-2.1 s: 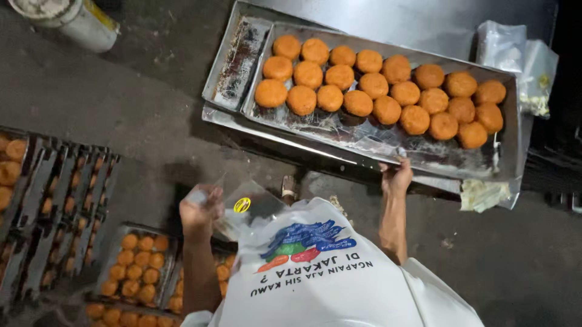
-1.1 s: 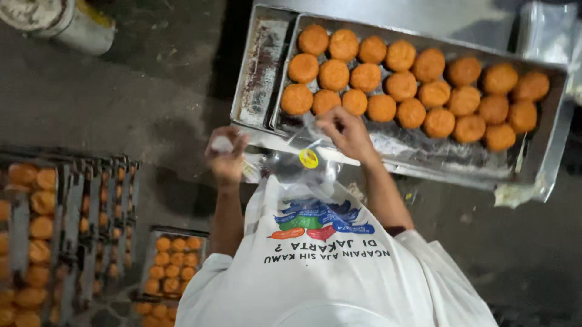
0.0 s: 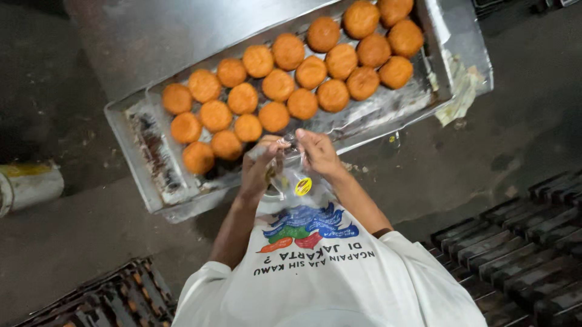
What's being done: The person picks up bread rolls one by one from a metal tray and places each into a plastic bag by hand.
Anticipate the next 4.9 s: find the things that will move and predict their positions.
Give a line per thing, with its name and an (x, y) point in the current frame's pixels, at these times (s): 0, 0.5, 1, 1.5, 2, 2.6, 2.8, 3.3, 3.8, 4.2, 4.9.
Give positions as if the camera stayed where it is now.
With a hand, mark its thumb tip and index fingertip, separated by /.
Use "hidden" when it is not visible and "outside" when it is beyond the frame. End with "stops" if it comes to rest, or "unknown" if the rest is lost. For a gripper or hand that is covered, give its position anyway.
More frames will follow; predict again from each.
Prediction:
bundle of clear plastic bags: (276, 174) (283, 164) (277, 164) (276, 175) (276, 169) (281, 165) (280, 164) (273, 160) (278, 154) (279, 148) (254, 161)
round golden bread roll: (323, 34) (313, 36) (244, 114) (252, 146) (253, 122) (254, 134) (256, 139) (210, 205) hidden hidden hidden
clear plastic bag with yellow sticker: (301, 180) (300, 156) (293, 156) (292, 172) (300, 162) (305, 161) (306, 162) (295, 175) hidden hidden hidden
clear plastic bag with yellow sticker: hidden hidden hidden hidden hidden hidden hidden hidden hidden (294, 142) (302, 153)
left hand: (273, 145)/(280, 154) (293, 152)/(288, 146) (291, 156)/(290, 150) (283, 155)/(279, 149) (295, 164)/(293, 156) (289, 148)/(286, 144) (299, 155)/(294, 148) (292, 155)/(293, 145) (259, 128)/(263, 119) (283, 125)/(280, 124) (262, 136)/(248, 127)
right hand: (299, 133)/(301, 151) (319, 35)/(332, 18) (307, 116)/(301, 81) (322, 141)/(298, 132) (306, 138)/(306, 94) (311, 146)/(299, 113) (325, 146)/(301, 134) (311, 169)/(293, 166) (298, 85)/(296, 87) (305, 126)/(308, 131) (322, 126)/(327, 128)

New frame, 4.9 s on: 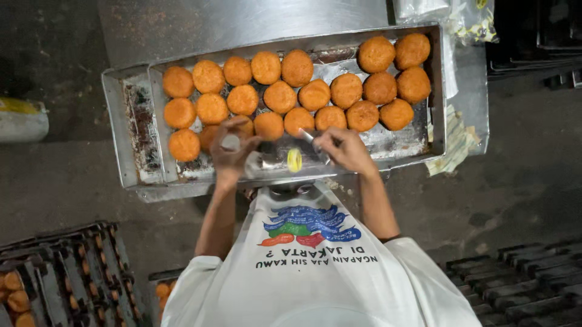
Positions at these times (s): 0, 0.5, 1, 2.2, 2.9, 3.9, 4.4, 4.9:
bundle of clear plastic bags: (244, 156) (277, 164) (246, 182) (261, 159) (251, 167) (267, 154) (302, 146) (300, 164)
round golden bread roll: (178, 82) (178, 82) (178, 82) (277, 140) (281, 79) hidden hidden hidden
clear plastic bag with yellow sticker: (293, 160) (298, 173) (297, 177) (286, 160) (287, 79) hidden hidden hidden
clear plastic bag with yellow sticker: hidden hidden hidden hidden hidden (307, 114) (333, 146) (341, 171)
left hand: (257, 134)/(246, 122) (292, 157)/(287, 154) (236, 168)/(244, 173) (278, 158)/(277, 147) (244, 140)/(240, 125) (267, 123)/(270, 116) (324, 138)/(316, 134) (324, 138)/(320, 131)
right hand: (318, 139)/(323, 142) (303, 155)/(303, 151) (279, 133)/(290, 151) (298, 146)/(296, 125) (294, 57)/(297, 59) (339, 124)/(335, 127) (349, 136)/(350, 140) (332, 112)/(338, 125)

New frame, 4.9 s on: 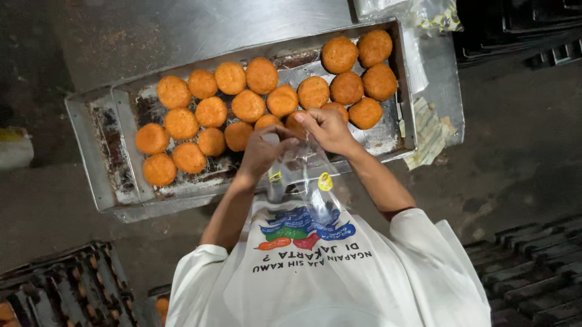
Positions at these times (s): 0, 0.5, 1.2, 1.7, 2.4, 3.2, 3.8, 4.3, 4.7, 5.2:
bundle of clear plastic bags: (276, 174) (272, 174) (285, 179) (287, 176) (239, 171) (251, 178) (251, 165) (271, 172) (279, 175) (286, 175)
round golden bread roll: (375, 48) (375, 48) (375, 48) (375, 48) (319, 79) (257, 172) outside hidden hidden hidden
clear plastic bag with yellow sticker: (315, 178) (322, 181) (318, 178) (319, 176) (254, 166) (264, 176) (247, 4) hidden hidden hidden
left hand: (295, 146)/(293, 138) (296, 143)/(299, 141) (292, 144)/(298, 136) (280, 146)/(282, 139) (253, 148)/(249, 140) (271, 172)/(270, 165) (228, 132)/(239, 122) (275, 144)/(279, 127) (280, 139)/(289, 131) (293, 154)/(297, 142)
right hand: (302, 118)/(311, 130) (315, 129)/(320, 131) (301, 119)/(306, 133) (304, 115)/(314, 126) (319, 92)/(330, 63) (282, 171)/(267, 157) (277, 83)/(274, 76) (281, 183)/(295, 160) (293, 177)/(299, 161) (306, 165)/(306, 163)

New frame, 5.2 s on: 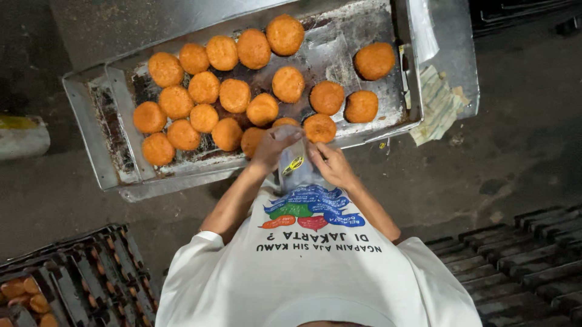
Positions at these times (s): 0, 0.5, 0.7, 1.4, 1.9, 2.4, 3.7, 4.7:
bundle of clear plastic bags: (291, 163) (289, 159) (290, 170) (272, 153) (254, 155) (250, 160) (259, 155) (256, 158)
round golden bread roll: (375, 61) (375, 61) (375, 61) (287, 73) (247, 118) (241, 156) hidden hidden
round golden bread roll: (361, 106) (361, 106) (361, 106) (361, 106) (361, 106) (361, 106) (361, 106) (252, 145)
clear plastic bag with yellow sticker: (299, 165) (315, 167) (318, 159) (289, 147) (271, 154) (272, 157) hidden hidden
clear plastic bag with yellow sticker: hidden hidden hidden hidden hidden hidden (317, 151) (278, 157)
left hand: (297, 142)/(302, 130) (311, 141)/(308, 140) (298, 131)/(301, 133) (287, 138)/(285, 130) (264, 133)/(260, 128) (268, 144)/(265, 137) (279, 124)/(275, 129) (278, 144)/(273, 137)
right hand: (310, 153)/(311, 151) (321, 132)/(319, 139) (325, 120)/(309, 125) (315, 85)/(326, 43) (292, 114)/(277, 90) (283, 148)/(265, 134) (330, 103)/(333, 101) (292, 138)/(275, 124)

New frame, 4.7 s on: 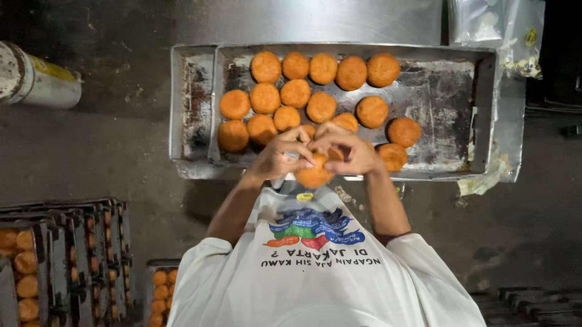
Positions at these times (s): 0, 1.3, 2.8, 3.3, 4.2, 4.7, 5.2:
bundle of clear plastic bags: (287, 177) (288, 180) (274, 161) (280, 176) (267, 163) (274, 168) (280, 168)
round golden bread roll: (403, 132) (403, 132) (294, 169) hidden hidden hidden hidden
round golden bread roll: (372, 111) (372, 111) (372, 111) (372, 111) (355, 104) (319, 130) (300, 169)
clear plastic bag with yellow sticker: hidden (319, 183) (299, 173) hidden hidden hidden hidden
clear plastic bag with yellow sticker: hidden hidden hidden (296, 174) (293, 163) (301, 163) (303, 181)
left hand: (312, 170)/(310, 162) (290, 144)/(291, 151) (303, 152)/(305, 144) (290, 140)/(284, 140) (296, 151)/(296, 143) (299, 150)/(300, 142) (307, 154)/(309, 148)
right hand: (327, 168)/(315, 151) (323, 145)/(319, 155) (313, 157)/(304, 152) (288, 159)/(301, 164) (354, 119)/(368, 106) (334, 141)/(337, 122) (316, 174)/(306, 154)

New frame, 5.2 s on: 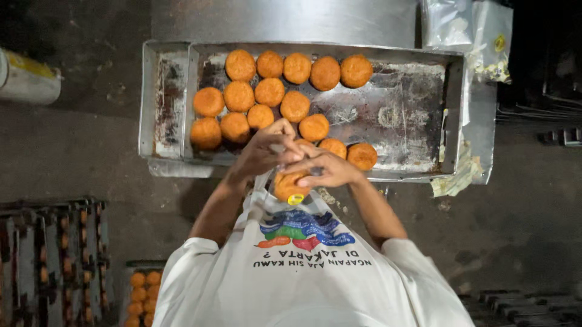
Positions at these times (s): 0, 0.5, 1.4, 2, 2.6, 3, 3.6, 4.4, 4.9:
bundle of clear plastic bags: (269, 177) (275, 177) (261, 171) (260, 172) (258, 172) (264, 172) (264, 178) (260, 169) (258, 163)
round golden bread roll: (333, 150) (329, 151) (326, 152) (304, 129) (282, 172) (333, 12) hidden hidden hidden
round golden bread roll: (314, 127) (314, 127) (314, 127) (314, 127) (314, 127) (314, 127) (314, 127) (279, 119) (293, 146)
clear plastic bag with yellow sticker: hidden hidden (288, 176) (283, 169) (281, 181) (332, 15) hidden hidden hidden
clear plastic bag with yellow sticker: hidden hidden hidden hidden hidden hidden (287, 182) (278, 171) (303, 146)
left hand: (297, 163)/(299, 157) (270, 140)/(268, 140) (283, 152)/(277, 144) (282, 164)/(281, 154) (283, 162)/(283, 156) (254, 132)/(265, 129) (278, 142)/(277, 150) (273, 155)/(273, 147) (281, 138)/(277, 128)
right hand: (306, 183)/(296, 162) (290, 137)/(297, 144) (329, 164)/(339, 144) (318, 145)/(326, 112) (292, 180)/(279, 160) (342, 57)/(342, 52) (293, 139)/(293, 156) (307, 134)/(309, 111) (307, 130)/(301, 131)

